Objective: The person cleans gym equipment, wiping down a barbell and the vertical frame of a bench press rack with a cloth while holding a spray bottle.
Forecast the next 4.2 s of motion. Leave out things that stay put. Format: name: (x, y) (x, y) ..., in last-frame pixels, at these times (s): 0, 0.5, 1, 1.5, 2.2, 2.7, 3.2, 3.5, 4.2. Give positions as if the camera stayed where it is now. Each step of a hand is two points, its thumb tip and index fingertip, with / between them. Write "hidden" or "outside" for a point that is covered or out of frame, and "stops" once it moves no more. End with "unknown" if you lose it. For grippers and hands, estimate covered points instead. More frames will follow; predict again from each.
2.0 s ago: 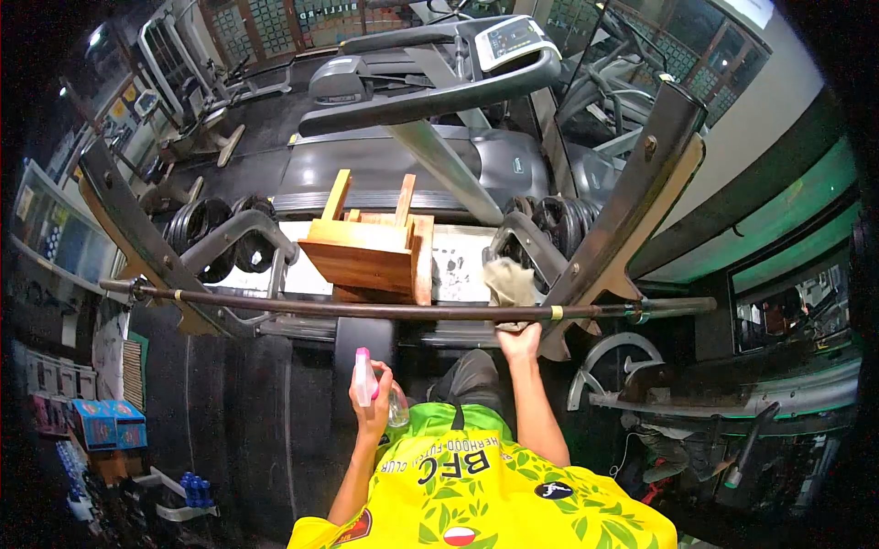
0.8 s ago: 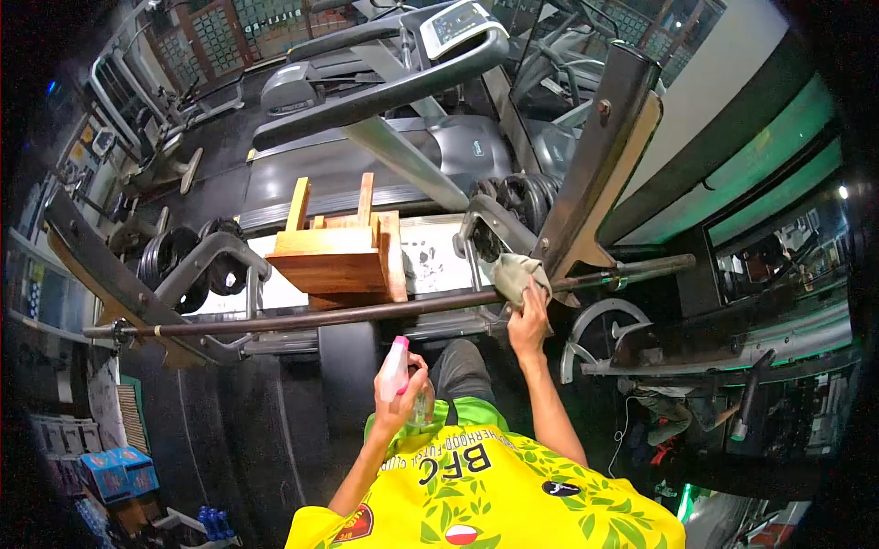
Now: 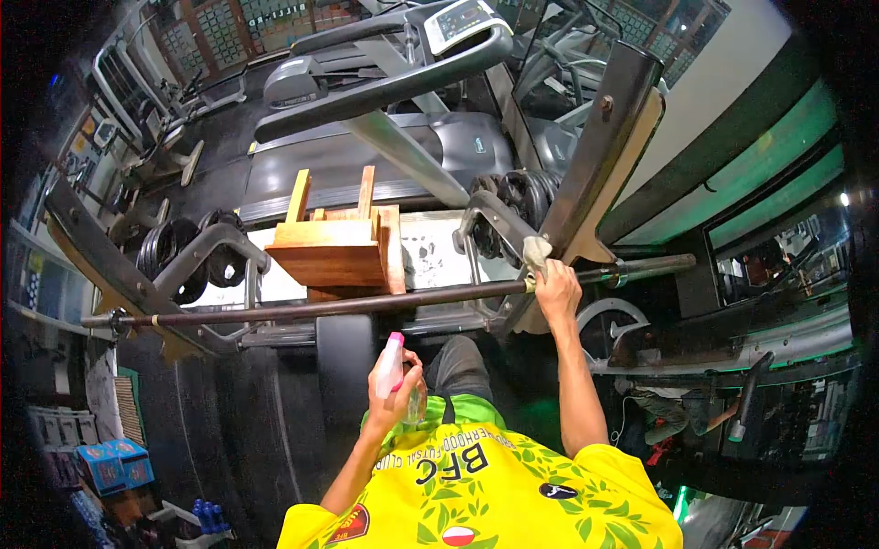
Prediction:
beige cleaning cloth: (537, 253) (551, 284) (535, 296) (629, 281) (667, 265) (699, 197) (628, 77) (590, 194) (598, 33)
clear spray bottle with pink nozzle: (398, 375) (400, 384) (428, 373) (477, 300) (558, 220) (583, 162) (557, 201) (518, 218) (502, 254)
left hand: (420, 368)/(413, 358) (423, 382)/(417, 370) (452, 385)/(444, 359) (508, 308)/(501, 290) (586, 229)/(573, 225) (612, 168)/(597, 162) (589, 204)/(580, 193) (540, 222)/(536, 197) (529, 252)/(520, 241)
right hand: (539, 279)/(546, 266) (561, 293)/(569, 285) (548, 304)/(545, 297) (666, 306)/(641, 277) (695, 294)/(683, 267) (694, 220)/(700, 211) (626, 116)/(628, 91) (588, 227)/(590, 207) (615, 63)/(610, 48)

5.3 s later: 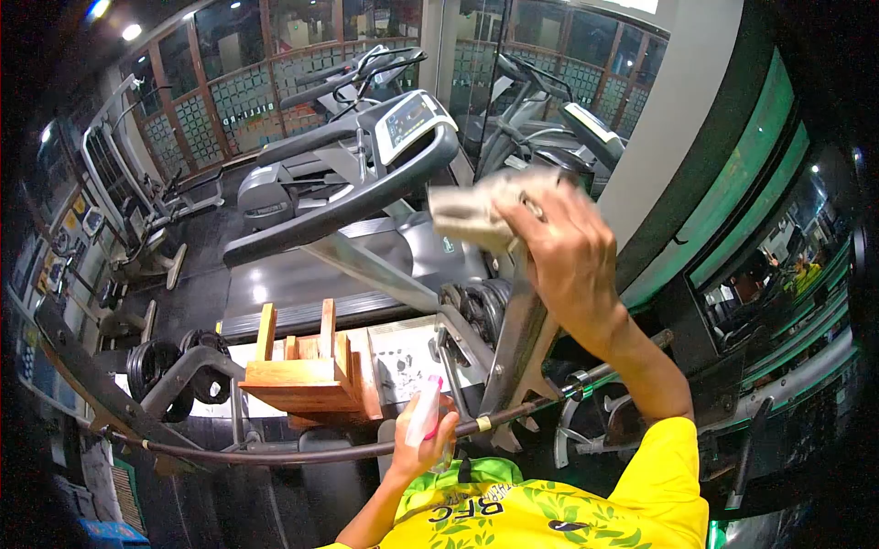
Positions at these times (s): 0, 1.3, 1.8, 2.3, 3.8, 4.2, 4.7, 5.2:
beige cleaning cloth: (481, 210) (550, 240) (500, 381) (527, 171) (511, 232) (494, 301) (427, 282) (513, 212)
clear spray bottle with pink nozzle: (429, 419) (439, 426) (433, 426) (426, 424) (421, 435) (426, 425) (412, 421) (420, 419)
left hand: (455, 414)/(447, 400) (464, 423)/(457, 403) (460, 418)/(451, 402) (452, 415)/(445, 406) (445, 428)/(434, 414) (452, 422)/(442, 398) (430, 410)/(423, 397) (441, 409)/(434, 394)
right hand: (521, 226)/(509, 204) (540, 276)/(541, 270) (527, 360)/(510, 349) (562, 174)/(540, 158) (513, 255)/(524, 248) (483, 331)/(487, 313) (463, 289)/(457, 275) (499, 262)/(499, 241)

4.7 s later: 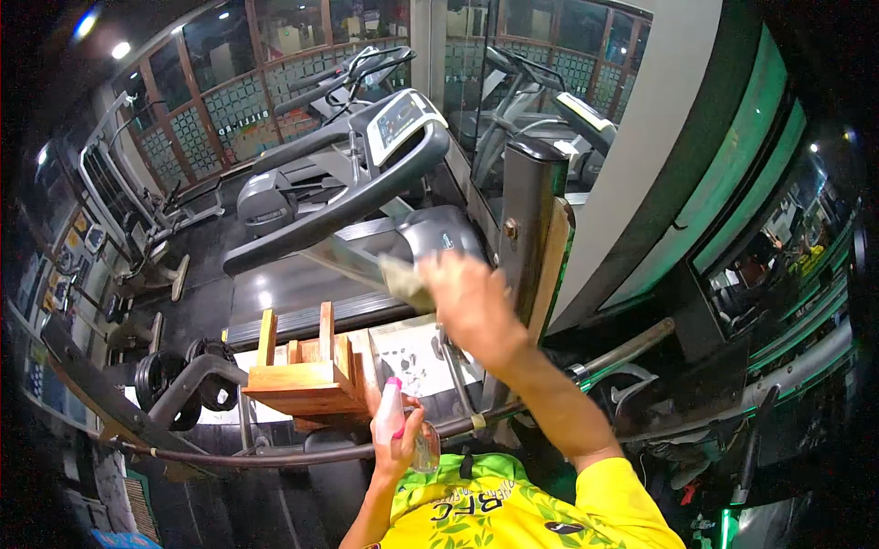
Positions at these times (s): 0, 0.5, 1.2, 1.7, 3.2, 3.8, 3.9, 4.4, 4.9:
beige cleaning cloth: (407, 281) (493, 206) (493, 316) (520, 248) (555, 277) (536, 234) (534, 270) (516, 386) (517, 159)
clear spray bottle with pink nozzle: (400, 420) (408, 418) (390, 427) (404, 425) (408, 433) (417, 435) (414, 433) (427, 435) (413, 426)
left hand: (417, 408)/(410, 396) (428, 408)/(421, 393) (408, 415)/(403, 407) (427, 416)/(419, 405) (429, 426)/(423, 415) (440, 426)/(429, 411) (436, 423)/(425, 407) (449, 430)/(439, 406) (435, 419)/(426, 407)
right hand: (442, 287)/(437, 273) (481, 258)/(481, 236) (493, 336)/(491, 325) (515, 296)/(518, 265) (601, 293)/(591, 260) (554, 286)/(556, 257) (547, 329)/(544, 303) (545, 385)/(544, 384) (548, 196)/(539, 160)

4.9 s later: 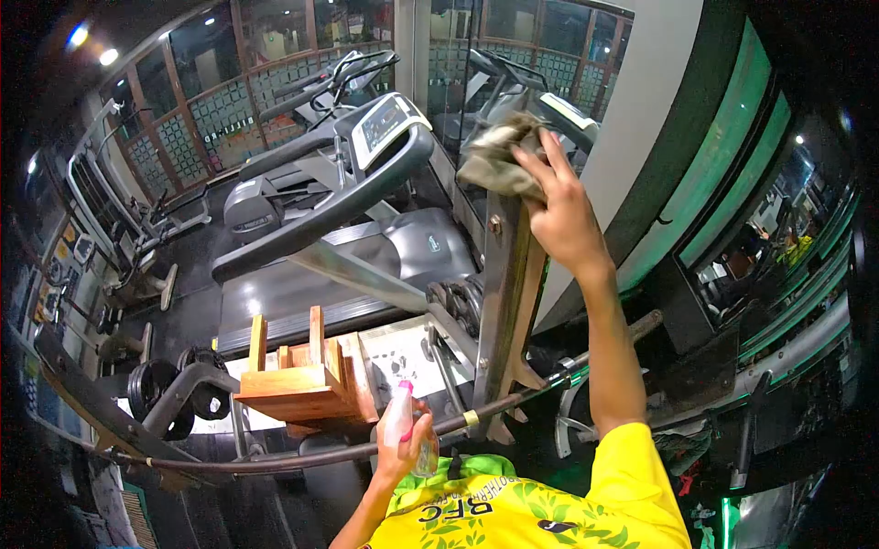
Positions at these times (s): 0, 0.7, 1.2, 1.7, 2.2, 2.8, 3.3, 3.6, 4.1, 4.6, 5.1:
beige cleaning cloth: (500, 156) (467, 135) (534, 162) (543, 331) (536, 369) (591, 270) (524, 308) (535, 391) (509, 234) (539, 292) (483, 159)
clear spray bottle with pink nozzle: (407, 423) (420, 436) (401, 431) (432, 444) (451, 507) (487, 502) (496, 442) (497, 429) (509, 446) (520, 423) (520, 414)
left hand: (428, 415)/(419, 404) (443, 427)/(433, 415) (419, 420)/(411, 412) (452, 432)/(442, 424) (467, 492)/(459, 488) (505, 486)/(494, 479) (512, 426)/(502, 419) (508, 413)/(497, 406) (515, 429)/(503, 424) (532, 405)/(520, 401) (534, 398)/(522, 392)
right hand: (531, 191)/(522, 157) (484, 134)/(490, 142) (551, 206)/(548, 165) (540, 346)/(540, 339) (543, 381)/(537, 368) (604, 284)/(584, 278) (540, 332)/(535, 306) (550, 406)/(539, 386) (518, 282)/(511, 259) (552, 291)/(547, 282) (516, 157)/(497, 144)

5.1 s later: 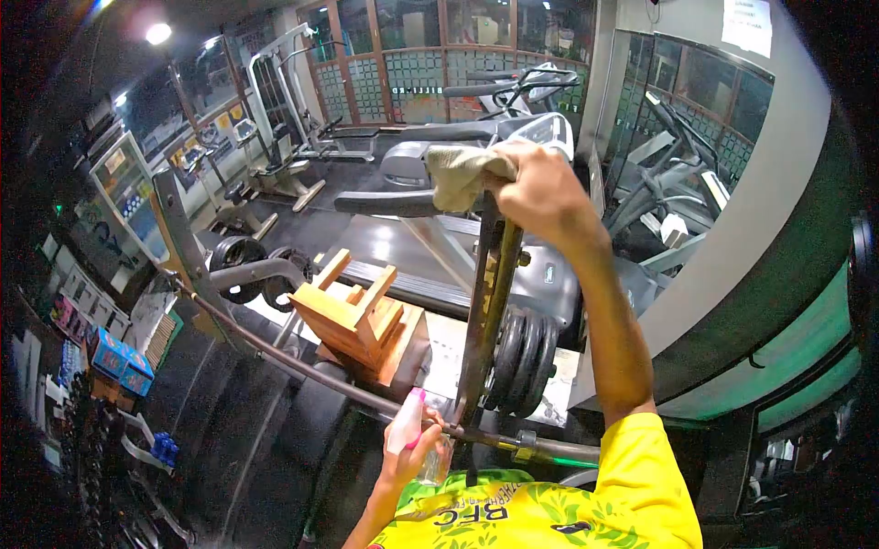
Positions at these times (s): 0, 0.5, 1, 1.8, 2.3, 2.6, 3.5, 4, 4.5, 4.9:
beige cleaning cloth: (464, 174) (502, 147) (506, 309) (509, 312) (562, 203) (528, 246) (495, 319) (512, 404) (571, 363) (525, 245)
clear spray bottle with pink nozzle: (413, 430) (400, 449) (403, 454) (398, 460) (398, 456) (404, 454) (405, 459) (416, 462) (417, 460) (446, 456)
left hand: (438, 429)/(432, 415) (422, 441)/(417, 426) (425, 450)/(420, 432) (419, 456)/(414, 440) (420, 452)/(414, 431) (425, 451)/(419, 432) (431, 462)/(429, 447) (442, 470)/(442, 455) (444, 467)/(442, 452) (477, 454)/(470, 437)
right hand: (504, 181)/(490, 163) (522, 158)/(506, 161) (504, 298)/(496, 290) (504, 313)/(493, 311) (543, 235)/(533, 228) (508, 293)/(507, 272) (488, 361)/(493, 324) (537, 403)/(527, 389) (551, 390)/(567, 363) (493, 284)/(500, 271)

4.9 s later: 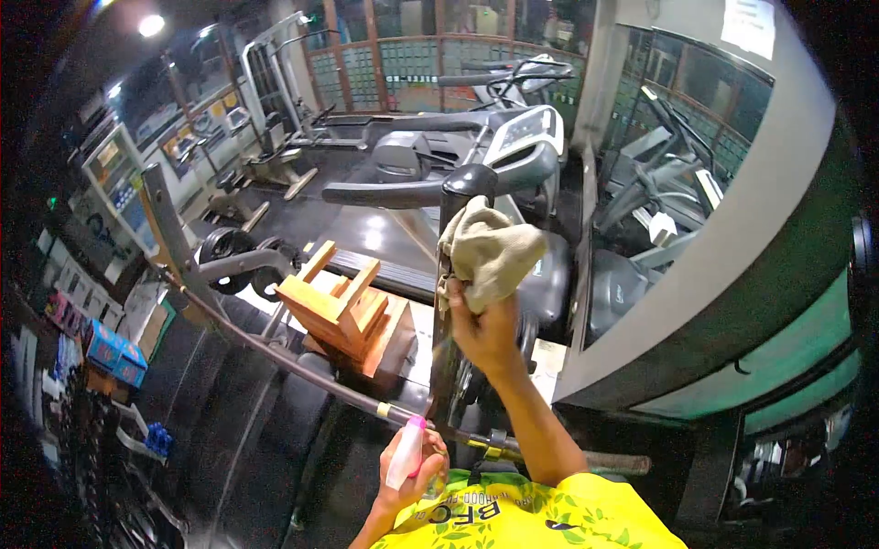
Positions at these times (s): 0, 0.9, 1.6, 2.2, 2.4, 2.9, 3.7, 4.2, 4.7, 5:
beige cleaning cloth: (488, 253) (443, 251) (508, 313) (442, 370) (481, 347) (451, 302) (448, 292) (500, 292) (476, 348) (500, 232)
clear spray bottle with pink nozzle: (409, 456) (456, 451) (462, 472) (461, 464) (462, 463) (460, 461) (450, 468) (456, 459) (464, 447) (461, 451)
left hand: (440, 455)/(433, 438) (483, 442)/(471, 432) (490, 460)/(469, 451) (487, 452)/(471, 445) (488, 452)/(472, 442) (485, 449)/(471, 441) (472, 457)/(461, 445) (479, 450)/(468, 440) (487, 435)/(478, 428) (483, 441)/(478, 434)
right hand: (454, 292)/(462, 278) (451, 305)/(450, 279) (491, 330)/(481, 294) (469, 392)/(456, 376) (501, 358)/(498, 339) (476, 337)/(470, 302) (462, 342)/(448, 316) (488, 320)/(491, 307) (472, 365)/(468, 353) (479, 282)/(466, 266)

